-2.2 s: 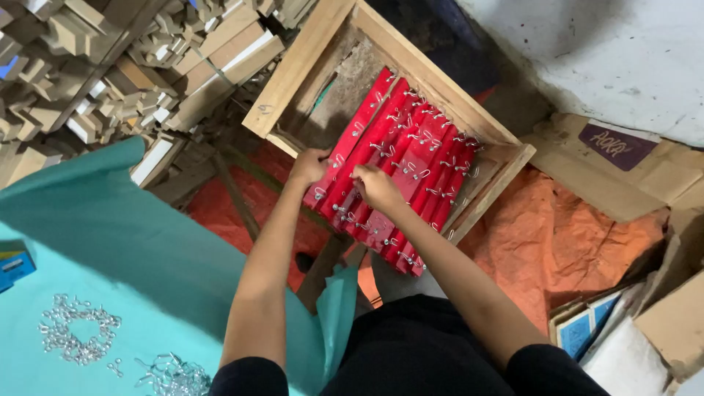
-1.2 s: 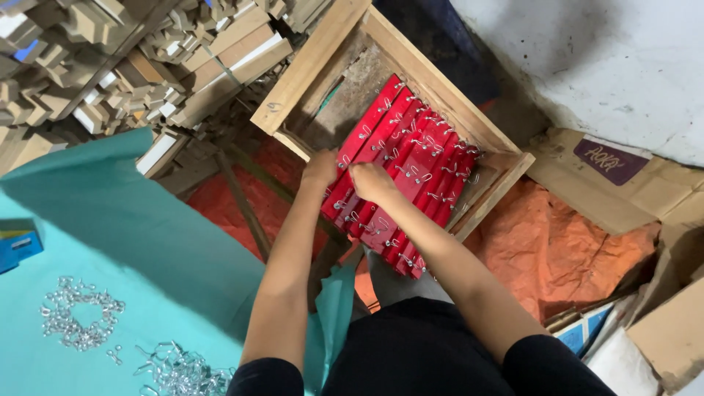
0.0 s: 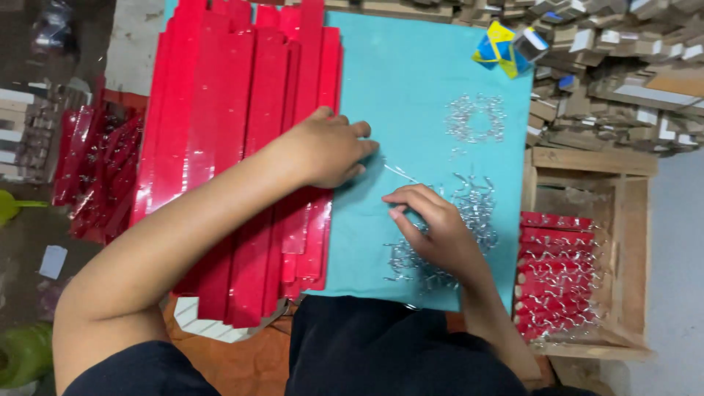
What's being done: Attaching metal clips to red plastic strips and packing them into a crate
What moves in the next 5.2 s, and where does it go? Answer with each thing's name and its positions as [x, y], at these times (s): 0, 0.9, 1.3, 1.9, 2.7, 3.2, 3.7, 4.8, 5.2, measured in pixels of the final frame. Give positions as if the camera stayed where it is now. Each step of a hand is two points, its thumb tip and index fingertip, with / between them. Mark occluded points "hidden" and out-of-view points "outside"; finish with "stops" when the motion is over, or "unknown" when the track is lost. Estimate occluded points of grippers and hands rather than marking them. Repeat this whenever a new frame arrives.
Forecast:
red plastic strip: hidden [171, 117] [148, 121] [358, 151] [347, 156] [346, 157] [355, 156] [374, 161] [372, 162]
left hand: [361, 169]/[366, 151] [182, 125]/[156, 106] [154, 129]/[124, 96] [333, 199]/[332, 149] [331, 143]/[354, 94] [330, 137]/[350, 97] [346, 138]/[367, 100] [384, 167]/[389, 171] [371, 162]/[373, 167]
right hand: [393, 212]/[385, 202] [282, 228]/[281, 200] [285, 224]/[282, 196] [351, 169]/[365, 143] [334, 207]/[359, 167] [318, 211]/[343, 160] [347, 192]/[336, 180] [449, 139]/[452, 138] [411, 104]/[405, 92]

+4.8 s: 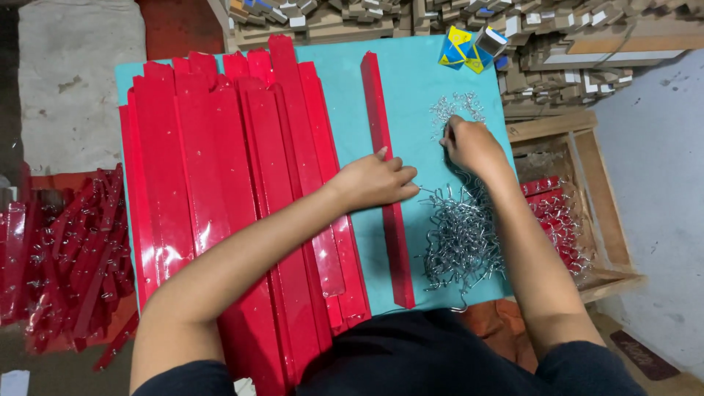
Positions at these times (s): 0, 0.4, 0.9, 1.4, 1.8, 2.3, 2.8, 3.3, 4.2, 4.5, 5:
small metal screw eye: hidden [408, 111] [372, 93] stops
left hand: [398, 182]/[406, 185] [383, 181]/[386, 185] [376, 187]/[395, 185] [374, 185]/[393, 184] [377, 187]/[391, 184] [375, 187]/[394, 184] [373, 188]/[394, 184] [379, 189]/[394, 183] [381, 177]/[390, 183] [376, 188]/[395, 183] [376, 188]/[396, 184]
right hand: [448, 141]/[450, 139] [417, 118]/[406, 108] [371, 90]/[370, 88] [384, 91]/[374, 92] [379, 100]/[380, 100] [369, 96]/[374, 94] [373, 100]/[368, 92] [364, 103]/[379, 93] [365, 101]/[374, 90] [375, 100]/[370, 92] [375, 106]/[368, 79]

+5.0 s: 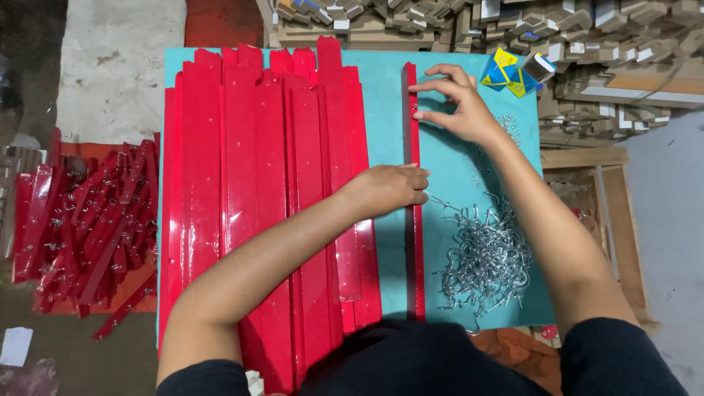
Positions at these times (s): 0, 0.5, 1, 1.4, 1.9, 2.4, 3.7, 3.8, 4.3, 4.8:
red plastic strip: [416, 191] [416, 190] [417, 191] [415, 192] [415, 190] [416, 190] [414, 192] [415, 191] [400, 158] [399, 151]
small metal screw eye: [414, 107] [415, 105] [415, 103] [415, 105] [412, 104] [414, 104] [414, 102] [415, 103] [395, 72] [394, 68]
left hand: [403, 199]/[423, 198] [404, 199]/[423, 197] [411, 193]/[422, 199] [410, 193]/[420, 198] [409, 190]/[421, 196] [404, 197]/[421, 197] [410, 197]/[420, 197] [411, 199]/[420, 197] [399, 165]/[404, 163] [389, 180]/[409, 168]
right hand: [415, 118]/[412, 91] [418, 111]/[412, 103] [411, 110]/[422, 108] [416, 113]/[413, 104] [412, 110]/[417, 108] [411, 107]/[416, 106] [415, 107]/[421, 109] [416, 108]/[421, 109] [482, 142]/[481, 136] [487, 143]/[487, 131]

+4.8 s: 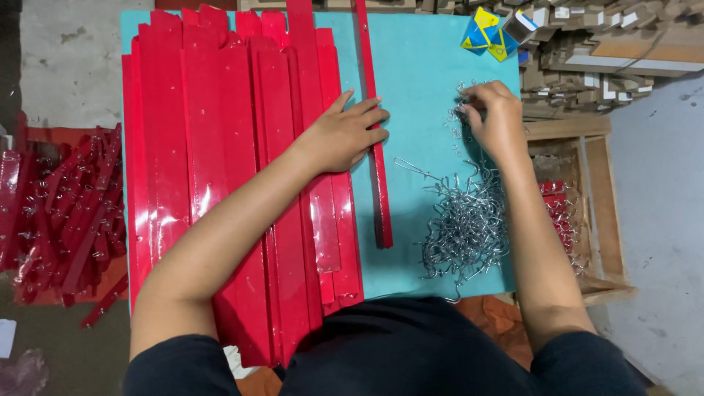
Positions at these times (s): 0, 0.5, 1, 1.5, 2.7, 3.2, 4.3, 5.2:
small metal screw eye: hidden [451, 114] [399, 191] [386, 191] [381, 195] stops
left hand: [363, 150]/[384, 137] [363, 189]/[389, 171] [369, 195]/[382, 180] stops
right hand: [464, 109]/[463, 96] [462, 119]/[458, 111] [402, 190]/[395, 182] [389, 192]/[392, 187] [379, 195]/[386, 203] [381, 202]/[376, 190] [373, 194]/[384, 200] [379, 207]/[377, 191]

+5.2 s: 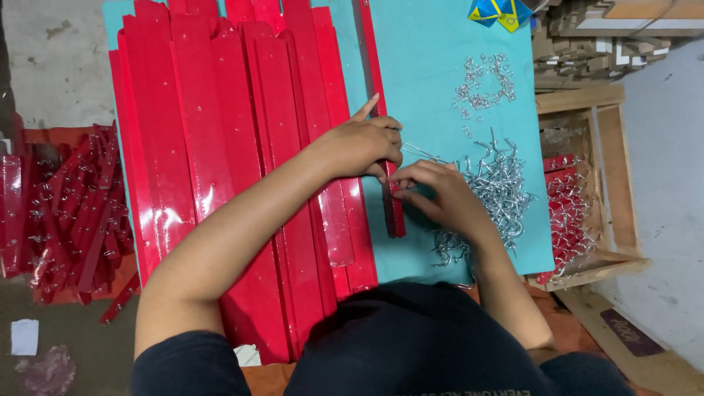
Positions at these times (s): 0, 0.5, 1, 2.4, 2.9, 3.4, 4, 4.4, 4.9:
right hand: [396, 198]/[393, 182] [387, 190]/[401, 191] [391, 183]/[408, 190] [390, 187]/[405, 192] [395, 189]/[404, 185] [396, 194]/[395, 182] [390, 185]/[403, 195] [399, 189]/[397, 183] [391, 189]/[402, 195]

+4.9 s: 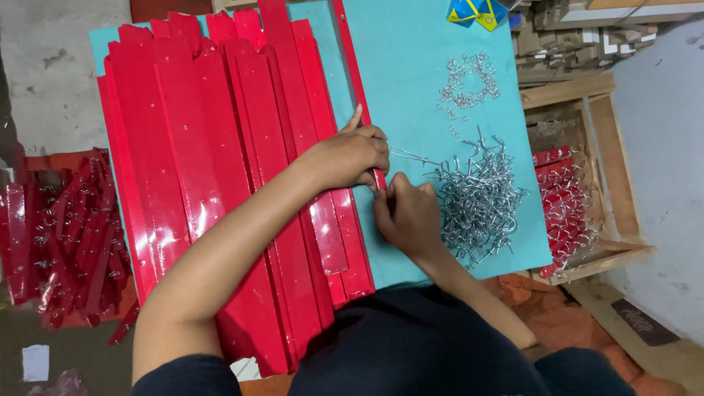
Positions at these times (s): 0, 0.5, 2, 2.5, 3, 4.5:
small metal screw eye: [382, 190] hidden [358, 198] [359, 197] [360, 197] hidden
metal screw hook: hidden hidden [402, 219] [397, 222] [387, 225] [383, 226]
left hand: [373, 192]/[383, 173] [359, 186]/[373, 178] [353, 178]/[373, 146] [353, 177]/[373, 146] [352, 178]/[374, 148] [358, 216]/[389, 190]
right hand: [379, 194]/[391, 199] [443, 197]/[450, 190] [410, 226]/[399, 198] [407, 223]/[399, 217] [392, 228]/[385, 223] [385, 219]/[386, 219]

